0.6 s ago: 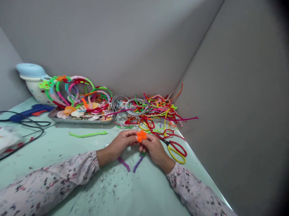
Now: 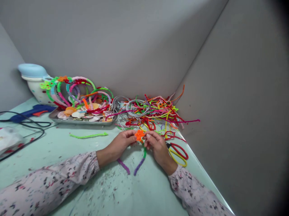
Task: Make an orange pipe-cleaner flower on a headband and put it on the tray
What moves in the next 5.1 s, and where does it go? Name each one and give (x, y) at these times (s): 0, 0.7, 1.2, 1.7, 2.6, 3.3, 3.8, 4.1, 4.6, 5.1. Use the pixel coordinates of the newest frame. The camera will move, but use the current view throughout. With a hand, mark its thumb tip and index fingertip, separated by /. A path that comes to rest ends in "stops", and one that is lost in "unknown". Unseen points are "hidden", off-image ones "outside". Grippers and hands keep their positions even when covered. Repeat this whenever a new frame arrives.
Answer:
orange pipe-cleaner flower: (140, 135) (141, 137) (141, 138) (143, 140) (141, 137) (142, 140) (143, 143) stops
left hand: (139, 139)/(141, 137) (141, 140)/(141, 139) (142, 140)/(142, 140) (142, 142)/(144, 143) (140, 141)/(143, 141) (143, 142)/(144, 145) (144, 144)/(144, 146) stops
right hand: (147, 135)/(144, 135) (144, 138)/(143, 137) (144, 137)/(144, 138) (146, 140)/(146, 138) (148, 138)/(145, 133) (145, 138)/(145, 137) (147, 141)/(147, 140) (147, 142)/(146, 140) stops

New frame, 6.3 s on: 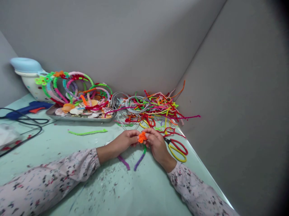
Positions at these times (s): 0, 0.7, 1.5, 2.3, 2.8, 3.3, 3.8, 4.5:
left hand: (143, 139)/(143, 140) (142, 141)/(141, 144) (140, 139)/(139, 141) (139, 142)/(138, 147) (140, 140)/(139, 146) (140, 140)/(139, 146) (139, 139)/(140, 143) (140, 138)/(140, 143)
right hand: (146, 134)/(143, 132) (146, 139)/(145, 138) (144, 136)/(143, 137) stops

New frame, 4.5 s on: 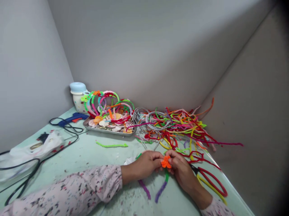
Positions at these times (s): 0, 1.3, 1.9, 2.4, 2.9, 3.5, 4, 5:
orange pipe-cleaner flower: (166, 162) (166, 162) (166, 164) (167, 162) (167, 165) (166, 164) (164, 167) (166, 163)
left hand: (165, 163)/(165, 169) (166, 162)/(168, 167) (166, 166)/(162, 171) (166, 162)/(164, 167) (164, 163)/(163, 168) (165, 162)/(164, 162) stops

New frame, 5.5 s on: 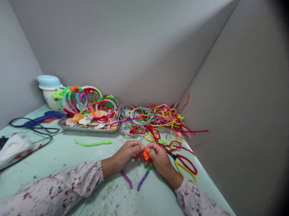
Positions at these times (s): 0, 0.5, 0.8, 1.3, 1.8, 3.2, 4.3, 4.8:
orange pipe-cleaner flower: (146, 154) (145, 154) (145, 154) (146, 154) (145, 153) (145, 151) (143, 156) (145, 160)
left hand: (143, 148)/(143, 153) (144, 150)/(143, 151) (146, 150)/(144, 153) (144, 151)/(143, 152) (145, 152)/(144, 152) (143, 153)/(144, 150) (143, 154)/(142, 156) (145, 160)/(144, 159)
right hand: (146, 148)/(146, 151) (146, 148)/(145, 151) (145, 149)/(144, 149) (146, 148)/(146, 150) (146, 149)/(145, 150) (148, 149)/(147, 151) (147, 157)/(145, 153) (148, 156)/(146, 160)

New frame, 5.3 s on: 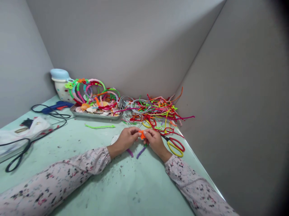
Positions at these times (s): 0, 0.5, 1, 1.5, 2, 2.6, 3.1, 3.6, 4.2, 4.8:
right hand: (144, 132)/(142, 136) (145, 130)/(143, 136) (143, 135)/(139, 130) (143, 133)/(140, 133) (143, 133)/(142, 133) (142, 134)/(140, 135) (143, 135)/(141, 136) stops

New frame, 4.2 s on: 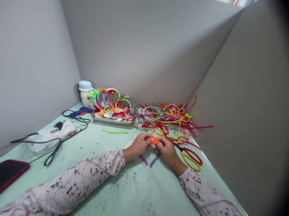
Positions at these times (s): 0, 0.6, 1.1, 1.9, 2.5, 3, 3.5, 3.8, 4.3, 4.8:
right hand: (156, 143)/(155, 144) (156, 142)/(156, 144) (157, 143)/(156, 143) (156, 143)/(155, 144) (158, 141)/(156, 141) (162, 137)/(161, 134) (157, 140)/(155, 137) (158, 140)/(155, 138) (158, 140)/(156, 140) (157, 142)/(156, 143)

